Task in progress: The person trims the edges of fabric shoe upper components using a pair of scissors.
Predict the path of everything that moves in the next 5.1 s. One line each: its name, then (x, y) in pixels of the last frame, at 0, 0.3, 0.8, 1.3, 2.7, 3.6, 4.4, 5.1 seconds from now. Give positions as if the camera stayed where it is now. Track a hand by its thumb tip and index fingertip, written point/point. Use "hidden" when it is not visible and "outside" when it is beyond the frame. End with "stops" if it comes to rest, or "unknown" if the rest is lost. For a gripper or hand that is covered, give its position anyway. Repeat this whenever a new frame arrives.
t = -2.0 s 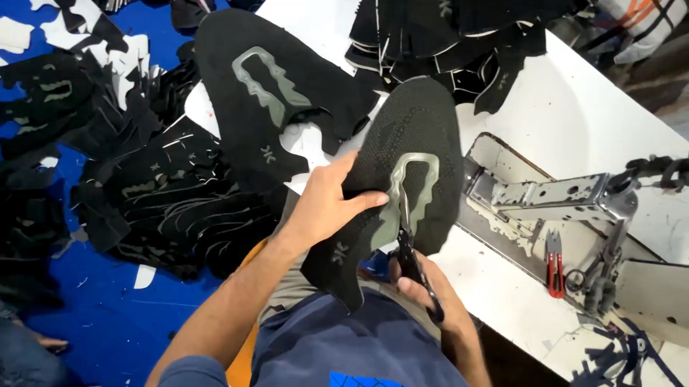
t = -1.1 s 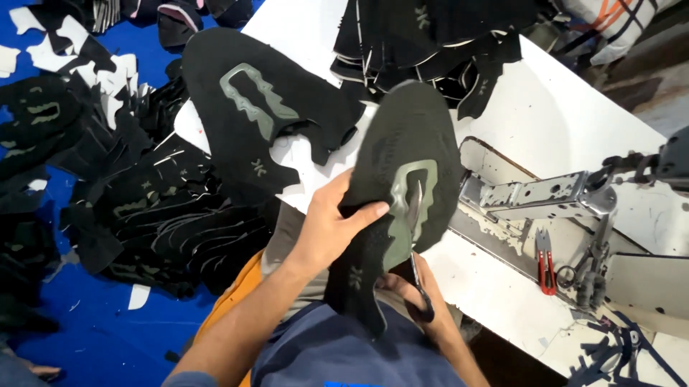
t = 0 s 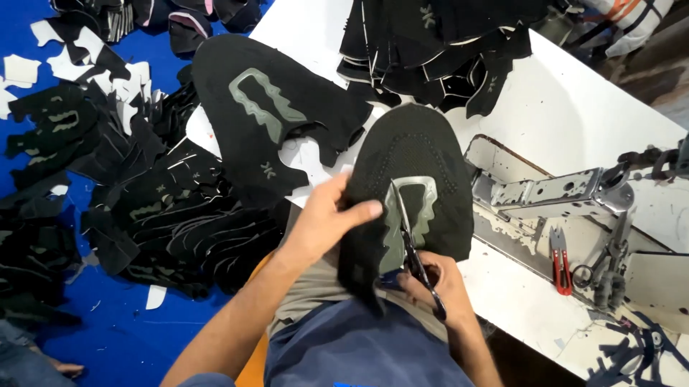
large black-handled scissors: (409, 243) (414, 242) (407, 232) (405, 229) (396, 244) (406, 276) (419, 194) (426, 198)
black shoe upper with green trim: (407, 202) (404, 205) (395, 206) (394, 204) (421, 206) (422, 200) (413, 182) (413, 184)
left hand: (380, 214)/(380, 186) (382, 206)/(382, 175) (377, 206)/(380, 180) (374, 193)/(373, 162) (374, 205)/(372, 181) (389, 196)/(387, 168) (393, 206)/(395, 184) (391, 201)/(390, 178)
right hand: (402, 281)/(406, 281) (397, 279)/(395, 257) (404, 278)/(398, 271) (393, 266)/(388, 251) (389, 269)/(382, 268) (397, 273)/(393, 258) (386, 257)/(382, 250) (403, 277)/(392, 267)

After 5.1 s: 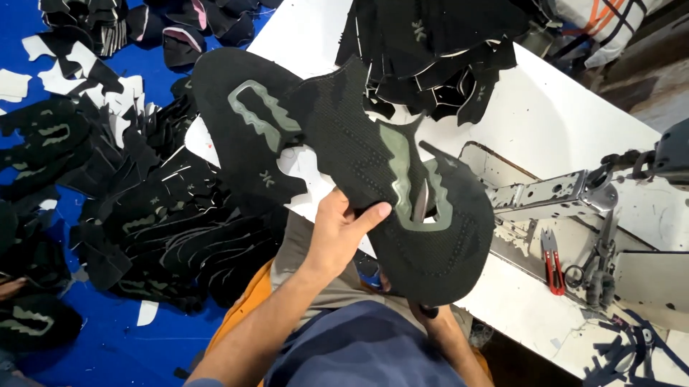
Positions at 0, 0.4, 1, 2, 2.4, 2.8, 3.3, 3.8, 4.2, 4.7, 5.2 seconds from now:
large black-handled scissors: (421, 206) (409, 210) (409, 219) (430, 215) (431, 225) (431, 227) (439, 209) (438, 229) (437, 234) (427, 236) (419, 229)
black shoe upper with green trim: (407, 193) (397, 194) (398, 206) (420, 208) (417, 210) (421, 212) (429, 221) (429, 225) (428, 232) (415, 233) (402, 236)
left hand: (386, 210)/(384, 188) (380, 210)/(377, 189) (385, 218)/(385, 198) (403, 219)/(404, 204) (400, 218)/(402, 197) (402, 220)/(406, 201) (413, 211)/(412, 202) (413, 211)/(413, 202) (411, 218)/(410, 206) (398, 219)/(400, 206) (381, 201)/(378, 187)
right hand: (401, 286)/(390, 277) (404, 294)/(389, 287) (412, 279)/(409, 261) (406, 243)/(415, 220) (409, 247)/(416, 225) (415, 253)/(419, 235) (422, 284)/(425, 267) (412, 296)/(422, 271) (409, 326)/(414, 306) (415, 282)/(414, 271) (421, 273)/(418, 260)

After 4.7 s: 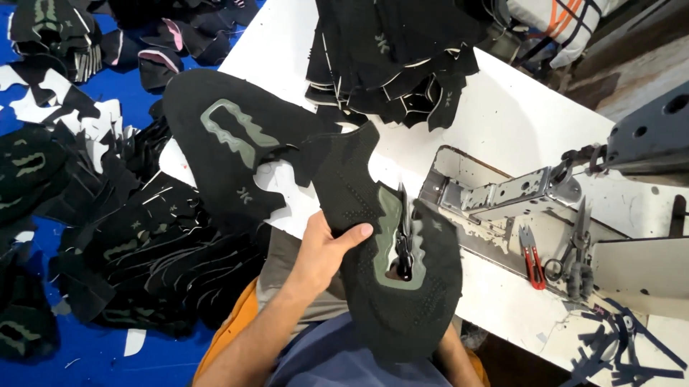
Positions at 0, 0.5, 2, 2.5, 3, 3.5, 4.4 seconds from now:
large black-handled scissors: (405, 242) (398, 235) (388, 228) (387, 227) (406, 210) (396, 210) (451, 197)
black shoe upper with green trim: (388, 242) (375, 246) (357, 262) (346, 273) (351, 277) (98, 195) hidden
black shoe upper with green trim: (237, 138) (237, 138) (237, 138) (237, 138) (237, 138) (237, 138) (212, 136)
left hand: (369, 229)/(371, 216) (352, 211)/(348, 197) (344, 230)/(344, 216) (338, 242)/(341, 219) (343, 249)/(343, 219) (35, 200)/(7, 184) (224, 151)/(159, 139)
right hand: (396, 290)/(395, 278) (403, 279)/(399, 266) (396, 290)/(393, 278) (387, 287)/(394, 265) (386, 271)/(393, 273) (388, 243)/(387, 254) (444, 212)/(427, 228)

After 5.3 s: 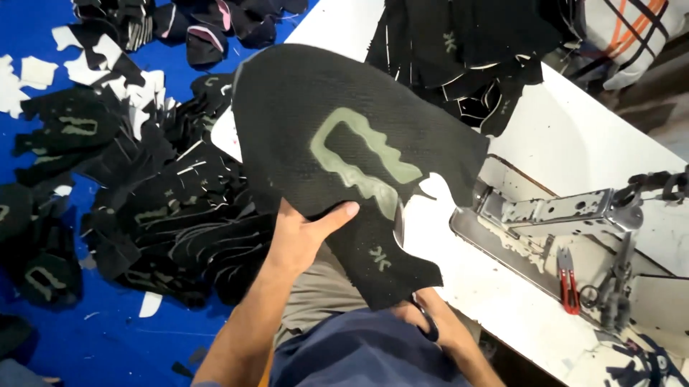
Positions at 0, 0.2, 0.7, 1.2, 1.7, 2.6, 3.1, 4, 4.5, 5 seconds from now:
large black-handled scissors: (402, 236) (410, 229) (413, 230) (411, 245) (402, 267) (403, 262) (404, 265) (400, 265) (402, 267) (411, 270)
black shoe upper with green trim: (355, 167) (364, 165) (364, 172) (376, 190) (381, 196) (380, 197) (386, 203) (383, 212) (387, 218) (393, 219)
left hand: (351, 209)/(340, 183) (360, 212)/(354, 193) (361, 218)/(356, 197) (367, 231)/(366, 210) (361, 226)/(360, 206) (364, 226)/(361, 208) (362, 223)/(359, 198) (361, 220)/(357, 181) (369, 230)/(369, 203) (378, 224)/(373, 200)
right hand: (398, 310)/(392, 290) (395, 299)/(393, 272) (396, 294)/(393, 291) (396, 282)/(386, 266) (392, 306)/(384, 291) (391, 297)/(385, 286) (398, 307)/(402, 308) (391, 305)/(398, 307) (392, 306)/(393, 306) (386, 290)/(382, 277)

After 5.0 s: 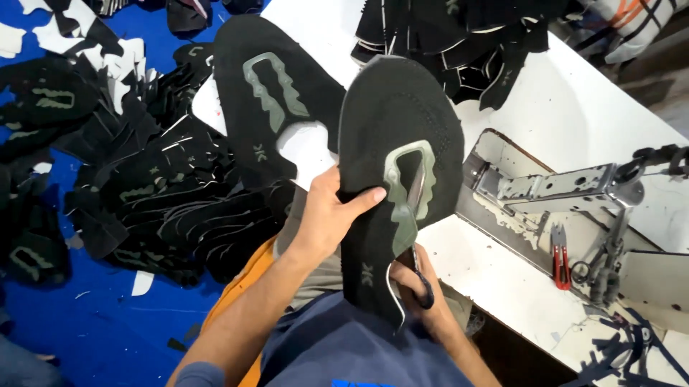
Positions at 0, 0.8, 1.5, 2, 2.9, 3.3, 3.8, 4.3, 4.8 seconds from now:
large black-handled scissors: (415, 242) (410, 235) (417, 232) (416, 226) (423, 220) (423, 215) (422, 197) (426, 205) (416, 201)
black shoe upper with green trim: (398, 188) (402, 200) (408, 208) (407, 207) (447, 204) (455, 197) (460, 204) (445, 207) (440, 198)
left hand: (382, 194)/(378, 169) (384, 206)/(387, 169) (385, 199)/(387, 171) (383, 194)/(387, 164) (397, 191)/(402, 166) (397, 197)/(399, 171) (394, 192)/(391, 156) (388, 209)/(392, 177) (387, 196)/(383, 161)
right hand: (390, 261)/(385, 249) (406, 277)/(403, 274) (403, 266)/(393, 254) (406, 266)/(405, 260) (412, 250)/(402, 248) (399, 258)/(391, 252) (409, 282)/(403, 279) (403, 285)/(395, 283) (410, 272)/(409, 261)

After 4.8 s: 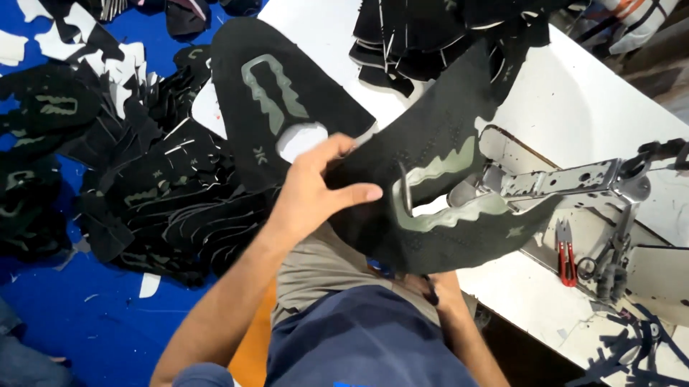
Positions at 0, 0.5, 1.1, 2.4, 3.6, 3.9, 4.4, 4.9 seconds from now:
large black-handled scissors: (406, 199) (415, 198) (425, 190) (422, 198) (414, 203) (416, 213) (427, 204) (431, 203)
black shoe upper with green trim: (431, 193) (427, 175) (420, 159) (399, 188) (408, 194) (395, 198) (411, 199) (412, 207)
left hand: (378, 194)/(373, 160) (380, 199)/(380, 168) (389, 193)/(385, 169) (388, 200)/(391, 187) (395, 193)/(392, 175) (387, 197)/(388, 182) (392, 196)/(394, 181) (397, 203)/(396, 182)
right hand: (403, 269)/(401, 259) (400, 272)/(403, 237) (386, 241)/(396, 210) (406, 295)/(417, 263) (433, 274)/(430, 259) (423, 281)/(414, 265) (404, 264)/(407, 236) (405, 246)/(407, 222)

